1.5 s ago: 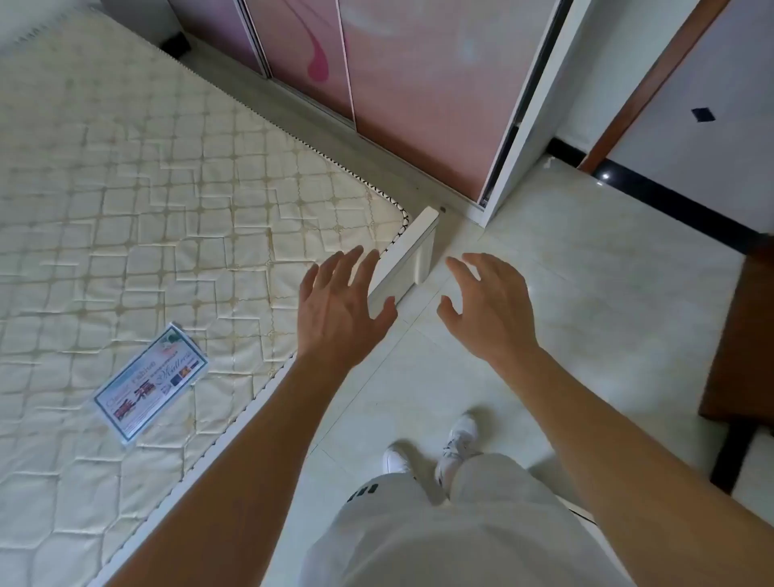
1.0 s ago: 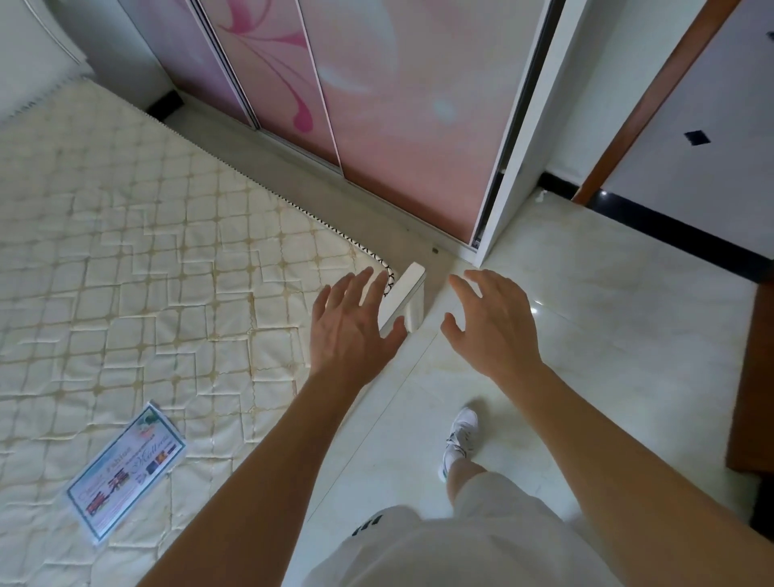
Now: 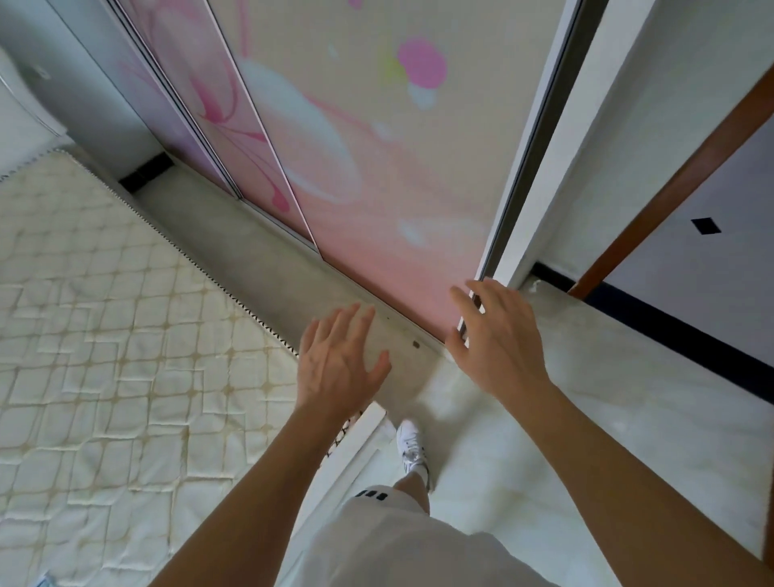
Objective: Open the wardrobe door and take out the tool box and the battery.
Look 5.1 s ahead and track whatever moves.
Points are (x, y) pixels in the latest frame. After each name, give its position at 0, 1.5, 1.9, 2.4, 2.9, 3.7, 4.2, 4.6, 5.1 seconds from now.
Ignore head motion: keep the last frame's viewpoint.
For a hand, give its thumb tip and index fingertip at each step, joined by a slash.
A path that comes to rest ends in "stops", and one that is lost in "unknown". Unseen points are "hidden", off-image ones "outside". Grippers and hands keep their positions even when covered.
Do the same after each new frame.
pink floral sliding wardrobe door: (387, 139) outside outside outside outside outside outside outside outside
left hand: (384, 350)/(366, 313) (446, 28)/outside (390, 5)/outside outside outside outside outside outside outside
right hand: (462, 326)/(462, 295) outside outside outside outside outside outside outside outside

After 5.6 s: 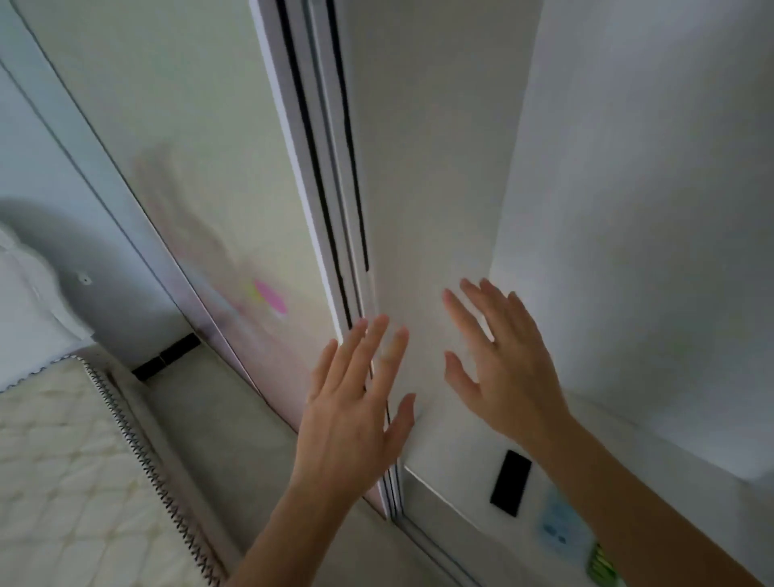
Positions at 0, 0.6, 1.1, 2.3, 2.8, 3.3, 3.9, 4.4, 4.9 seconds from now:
black tool box case: (510, 483) (510, 483) (510, 483) (510, 483) (517, 486) (564, 511) (576, 526) (580, 530) (589, 535)
light blue cardboard box: (561, 524) (561, 524) (561, 524) (561, 524) (561, 524) (561, 524) (561, 524) (595, 503) (600, 505)
green battery pack: (603, 566) (603, 566) (603, 566) (603, 566) (603, 566) (618, 554) stops
left hand: (410, 395)/(397, 332) (622, 539)/(605, 478) (609, 515)/(594, 465) (527, 498)/(502, 471) (529, 498)/(507, 484) (566, 515)/(561, 510) (580, 530)/(570, 513) (584, 533)/(568, 515) (602, 543)/(579, 524)
right hand: (450, 352)/(454, 295) (673, 574)/(693, 526) outside/(728, 557) (616, 576)/(635, 572) (613, 568)/(631, 577) (615, 560)/(628, 569) (618, 557)/(627, 570) (622, 553)/(628, 567) (620, 549)/(614, 564)

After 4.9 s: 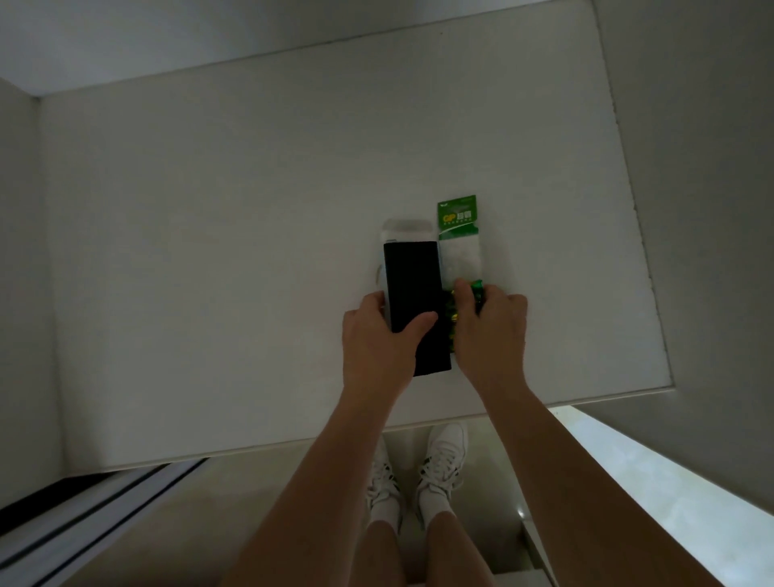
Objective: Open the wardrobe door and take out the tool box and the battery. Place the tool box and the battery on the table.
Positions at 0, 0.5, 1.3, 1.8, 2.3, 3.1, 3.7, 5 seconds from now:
green battery pack: (462, 272) (457, 267) outside hidden hidden hidden hidden hidden
right hand: (466, 281)/(468, 300) (455, 277)/(465, 302) outside/(748, 476) unknown

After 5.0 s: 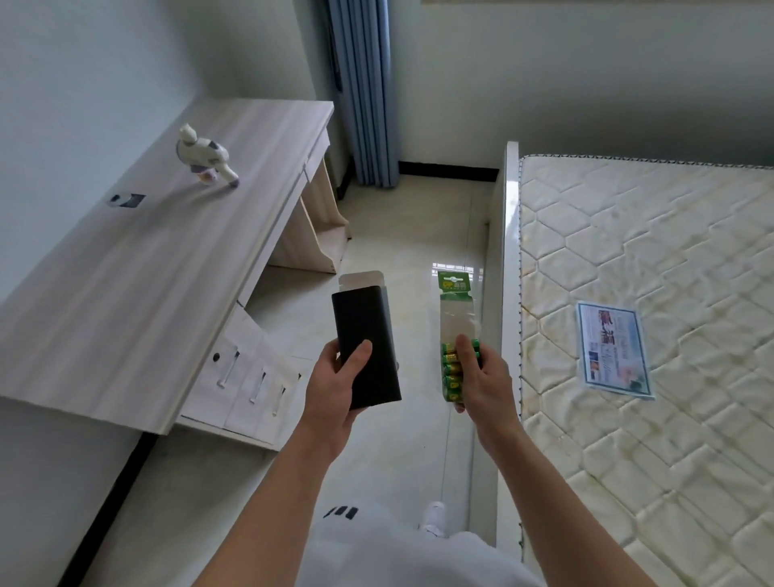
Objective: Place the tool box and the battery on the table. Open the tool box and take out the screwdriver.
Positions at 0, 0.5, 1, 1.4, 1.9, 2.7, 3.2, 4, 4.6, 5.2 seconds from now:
black tool box case: (366, 346) (345, 240) (300, 162) (275, 137) (226, 110) (163, 194) (180, 232) (177, 259) (179, 260) (166, 257)
light blue cardboard box: (363, 282) (334, 174) (280, 100) (252, 76) (208, 42) (102, 133) (123, 191) (122, 223) (124, 225) (164, 208)
green battery pack: (457, 336) (396, 180) (315, 85) (283, 56) outside (120, 74) (138, 146) (125, 187) (132, 197) (157, 172)
left hand: (366, 348)/(362, 338) (345, 237)/(343, 238) (300, 155)/(297, 162) (276, 131)/(274, 138) (227, 102)/(222, 111) (162, 188)/(158, 199) (178, 228)/(176, 237) (174, 255)/(168, 270) (175, 257)/(170, 273) (162, 255)/(165, 264)
right hand: (459, 338)/(453, 364) (414, 226)/(412, 247) (347, 143)/(350, 166) (314, 121)/(320, 137) (241, 82)/(253, 91) (176, 154)/(191, 162) (193, 203)/(206, 208) (181, 236)/(198, 238) (187, 244)/(199, 240) (188, 229)/(197, 230)

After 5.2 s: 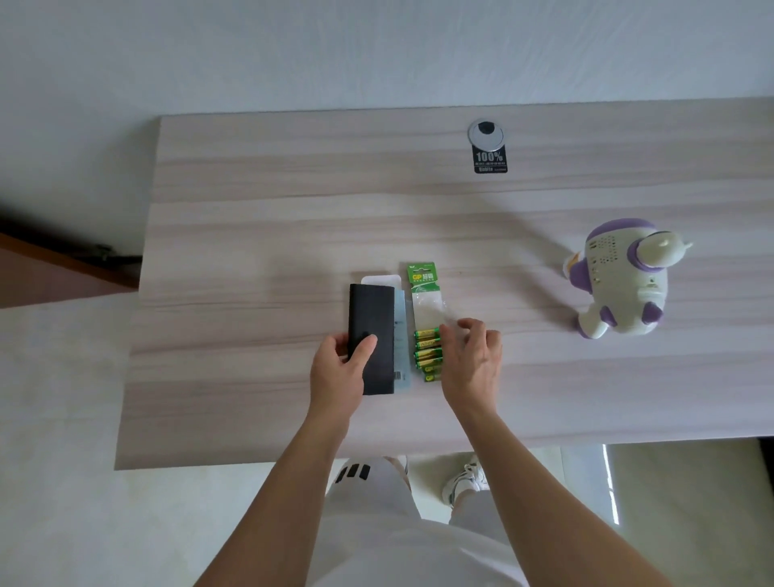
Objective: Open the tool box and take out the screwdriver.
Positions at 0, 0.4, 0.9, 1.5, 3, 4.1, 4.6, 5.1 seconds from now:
black tool box case: (371, 339) (436, 294) (586, 300) (677, 382) (607, 403) (653, 444) (623, 418) (494, 400)
black screwdriver bit tray: hidden hidden hidden outside (678, 293) (719, 320) (614, 327) (420, 308)
left hand: (370, 335)/(361, 339) (444, 294)/(428, 293) (634, 292)/(615, 312) outside/(772, 384) (664, 345)/(657, 351) (732, 360)/(715, 342) (653, 361)/(613, 332) (453, 331)/(434, 316)
right hand: (447, 328)/(457, 327) (487, 294)/(476, 311) (661, 298)/(652, 342) outside/(765, 421) (697, 337)/(663, 376) (735, 385)/(714, 398) (689, 468)/(672, 442) (522, 446)/(522, 440)

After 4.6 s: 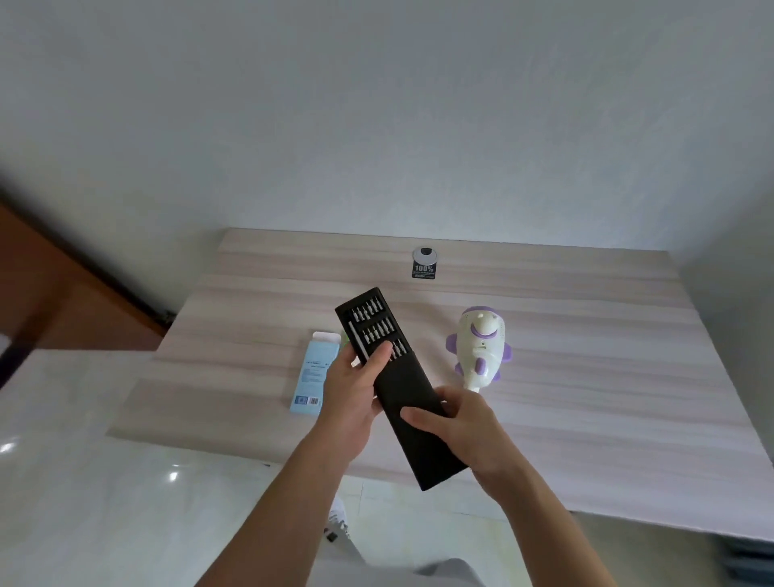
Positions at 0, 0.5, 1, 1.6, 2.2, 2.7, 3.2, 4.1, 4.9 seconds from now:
black tool box case: (418, 418) (341, 397) (294, 369) (272, 378) (270, 372) stops
black screwdriver bit tray: (374, 329) (293, 317) (217, 335) (191, 357) (249, 334) (343, 348) (365, 354) (347, 318) (345, 312)
left hand: (388, 347)/(384, 338) (306, 331)/(304, 327) (220, 336)/(226, 328) (194, 360)/(197, 348) (242, 329)/(255, 323) (340, 332)/(353, 337) (363, 339)/(375, 343) (341, 315)/(352, 302) (345, 291)/(364, 311)
right hand: (402, 414)/(412, 411) (322, 397)/(327, 397) (284, 366)/(291, 361) (259, 374)/(277, 371) (269, 318)/(263, 318) (345, 303)/(338, 299) (367, 313)/(362, 319) (349, 309)/(360, 305) (329, 313)/(350, 293)

